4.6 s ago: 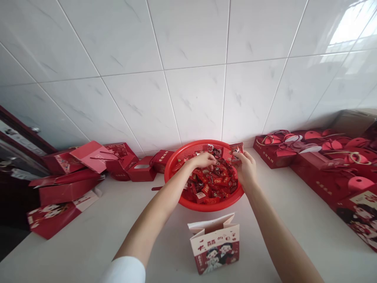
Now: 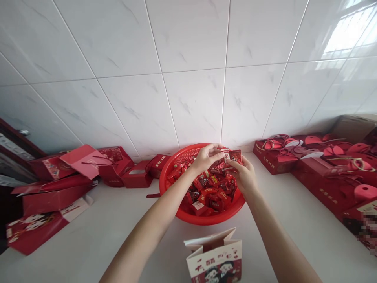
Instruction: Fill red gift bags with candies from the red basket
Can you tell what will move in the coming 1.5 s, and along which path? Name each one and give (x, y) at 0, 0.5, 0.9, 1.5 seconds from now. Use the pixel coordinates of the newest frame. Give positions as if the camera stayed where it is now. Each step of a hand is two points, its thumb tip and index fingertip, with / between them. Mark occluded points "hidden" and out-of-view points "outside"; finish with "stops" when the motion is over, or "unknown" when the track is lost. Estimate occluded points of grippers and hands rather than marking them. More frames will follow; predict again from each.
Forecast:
left hand: (224, 154)/(224, 149) (224, 199)/(228, 194) (214, 198)/(212, 191) (210, 208)/(217, 204)

